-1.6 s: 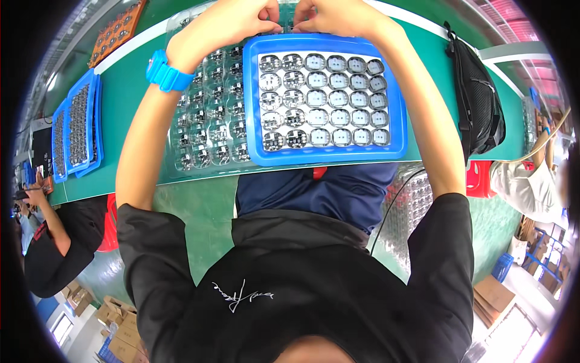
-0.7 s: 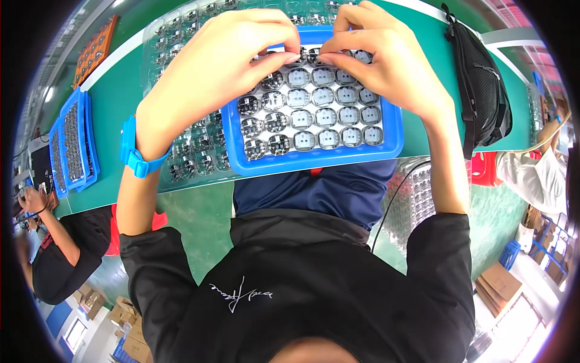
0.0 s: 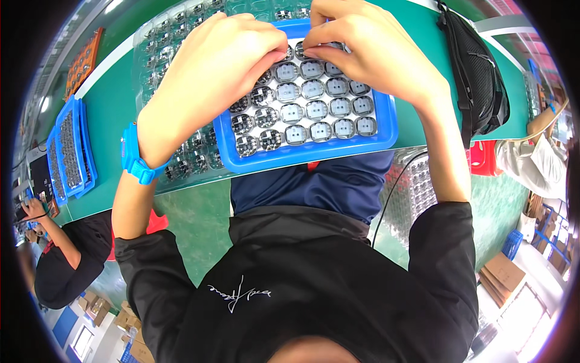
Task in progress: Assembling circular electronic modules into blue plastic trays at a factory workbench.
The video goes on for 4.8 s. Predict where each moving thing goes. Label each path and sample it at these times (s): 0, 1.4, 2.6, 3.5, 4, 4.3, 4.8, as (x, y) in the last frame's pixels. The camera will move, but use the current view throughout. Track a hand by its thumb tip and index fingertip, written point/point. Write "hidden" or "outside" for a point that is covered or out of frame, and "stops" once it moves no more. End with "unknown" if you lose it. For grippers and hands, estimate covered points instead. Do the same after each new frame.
round circuit module: hidden hidden hidden (287, 91) (290, 90) (289, 91) (291, 109)
round circuit module: hidden hidden hidden (311, 88) (312, 89) (311, 89) (315, 105)
left hand: (279, 57)/(278, 47) (276, 83)/(277, 71) (322, 5)/(311, 0) (273, 99)/(273, 90) (284, 102)/(278, 94) (287, 102)/(276, 98) (242, 69)/(238, 58)
right hand: (323, 51)/(319, 45) (330, 74)/(324, 61) outside (330, 101)/(325, 87) (327, 96)/(325, 81) (327, 97)/(324, 82) (342, 80)/(346, 67)

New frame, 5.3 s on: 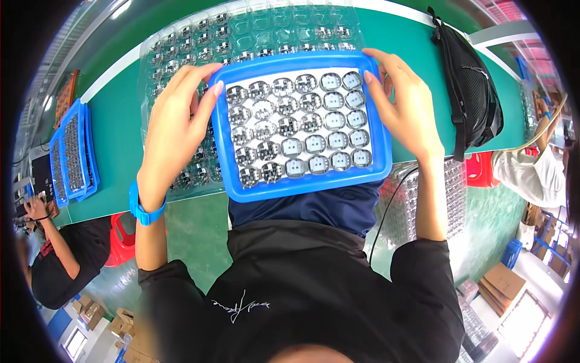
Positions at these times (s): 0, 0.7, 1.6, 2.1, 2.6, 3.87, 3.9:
round circuit module: hidden (328, 37) (294, 149) (294, 149) (295, 146) (296, 159) (296, 159)
round circuit module: hidden (338, 33) (316, 146) (318, 146) (317, 144) (321, 155) (321, 155)
left hand: (218, 87)/(219, 66) (326, 31)/(316, 28) (282, 161)/(285, 150) (283, 162)/(288, 152) (282, 160)/(288, 150) (265, 145)/(266, 129) (249, 136)/(248, 120)
right hand: (369, 75)/(367, 53) (347, 33)/(346, 27) (333, 158)/(336, 149) (334, 158)/(334, 147) (337, 156)/(336, 147) (349, 142)/(347, 132) (363, 132)/(361, 121)

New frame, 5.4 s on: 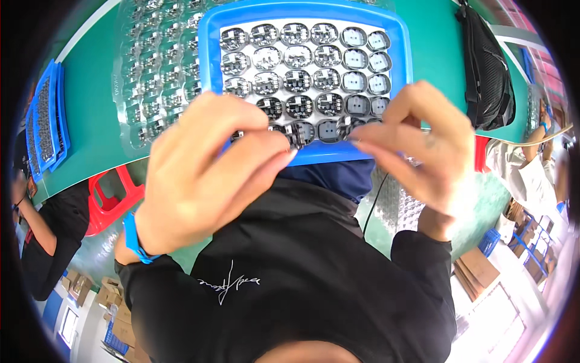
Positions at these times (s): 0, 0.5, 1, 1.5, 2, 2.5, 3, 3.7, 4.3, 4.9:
round circuit module: (295, 136) (305, 131) (305, 131) (305, 129) (306, 127) hidden hidden (303, 131) stops
round circuit module: (347, 128) (332, 130) (330, 129) (330, 128) (330, 127) (334, 129) (331, 123) (331, 129) stops
round circuit module: hidden hidden hidden hidden hidden hidden hidden outside (376, 25) (380, 34)
round circuit module: hidden hidden hidden hidden hidden hidden hidden outside (388, 39) (389, 38)
left hand: (267, 147)/(277, 134) (289, 147)/(300, 135) (287, 151)/(298, 138) (282, 148)/(296, 135) (291, 149)/(300, 131) (312, 145)/(326, 127) (310, 138)/(324, 129) outside (338, 26)/(338, 15) (343, 37)/(345, 29)
right hand: (370, 148)/(365, 127) (352, 151)/(353, 137) (350, 152)/(350, 137) (348, 150)/(348, 137) (348, 142)/(344, 127) (408, 92)/(412, 81) (394, 91)/(405, 55) outside (397, 49)/(389, 36) (394, 48)/(383, 36)

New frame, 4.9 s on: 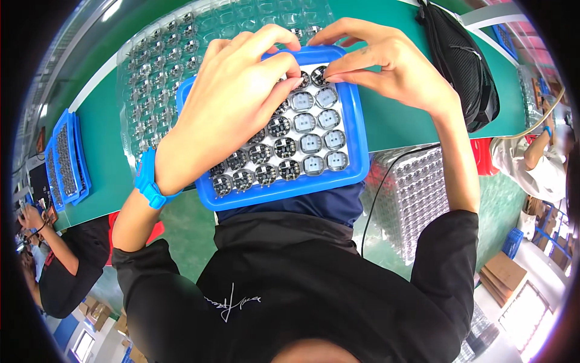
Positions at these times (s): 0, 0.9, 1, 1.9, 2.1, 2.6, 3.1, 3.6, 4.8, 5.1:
round circuit module: hidden (296, 36) (296, 36) (304, 22) (303, 91) (305, 100) (305, 98) (308, 98) outside outside
round circuit module: hidden (316, 33) (316, 33) (317, 22) (331, 95) (324, 98) (325, 96) (326, 96) outside outside
left hand: (288, 85)/(287, 77) (289, 88)/(290, 76) (289, 89)/(290, 77) (303, 26)/(296, 19) (288, 91)/(284, 81) (297, 110)/(294, 102) (300, 107)/(293, 103) (299, 111)/(296, 106) (181, 114)/(178, 89) (183, 121)/(178, 93)
right hand: (341, 79)/(326, 71) (337, 81)/(328, 71) (335, 82)/(329, 72) (340, 27)/(336, 22) (355, 94)/(344, 81) (346, 106)/(329, 93) (347, 104)/(331, 92) (343, 105)/(339, 93) (354, 85)/(346, 65) (342, 88)/(334, 71)

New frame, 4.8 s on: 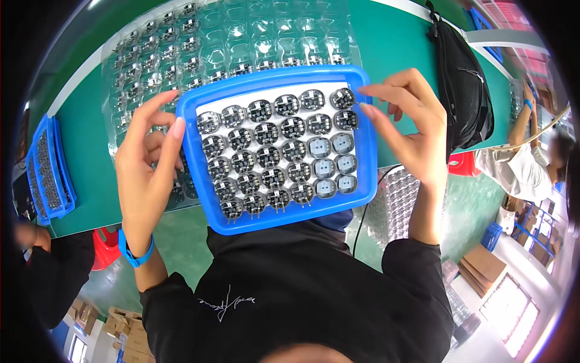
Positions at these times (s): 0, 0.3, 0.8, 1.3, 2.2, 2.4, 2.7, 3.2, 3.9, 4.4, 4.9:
blue plastic tray: (278, 150) (279, 150) (274, 115) (264, 3) (276, 2) stops
round circuit module: (342, 98) (339, 95) outside stops
round circuit module: hidden hidden hidden hidden (235, 75) (285, 14) outside outside outside outside hidden
round circuit module: hidden hidden hidden hidden (343, 13) outside (332, 0) outside stops
left hand: (181, 125)/(175, 94) (183, 133)/(175, 99) (190, 122)/(184, 90) (190, 4)/outside (223, 80)/(219, 71) (268, 20)/(263, 14) outside outside outside stops
right hand: (370, 105)/(366, 86) (357, 107)/(352, 90) (368, 90)/(368, 55) outside (359, 19)/(352, 9) (362, 4)/outside (355, 1)/outside (354, 0)/outside (351, 2)/outside (350, 4)/outside (353, 4)/outside

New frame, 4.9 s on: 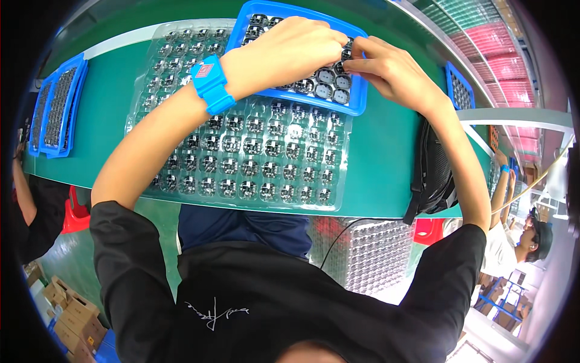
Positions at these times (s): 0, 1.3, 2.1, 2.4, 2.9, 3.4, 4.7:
round circuit module: hidden hidden hidden hidden (282, 112) (320, 79) (328, 77)
round circuit module: hidden hidden hidden hidden (296, 110) (348, 75) (339, 79)
left hand: (325, 57)/(323, 55) (334, 59)/(324, 54) (331, 58)/(325, 53) (332, 54)/(329, 42) (279, 115)/(277, 106) (310, 81)/(306, 74) (328, 75)/(327, 70)
right hand: (361, 74)/(348, 65) (368, 71)/(357, 65) (349, 67)/(347, 62) (349, 57)/(355, 55) (300, 116)/(304, 106) (360, 84)/(360, 78) (349, 85)/(349, 79)

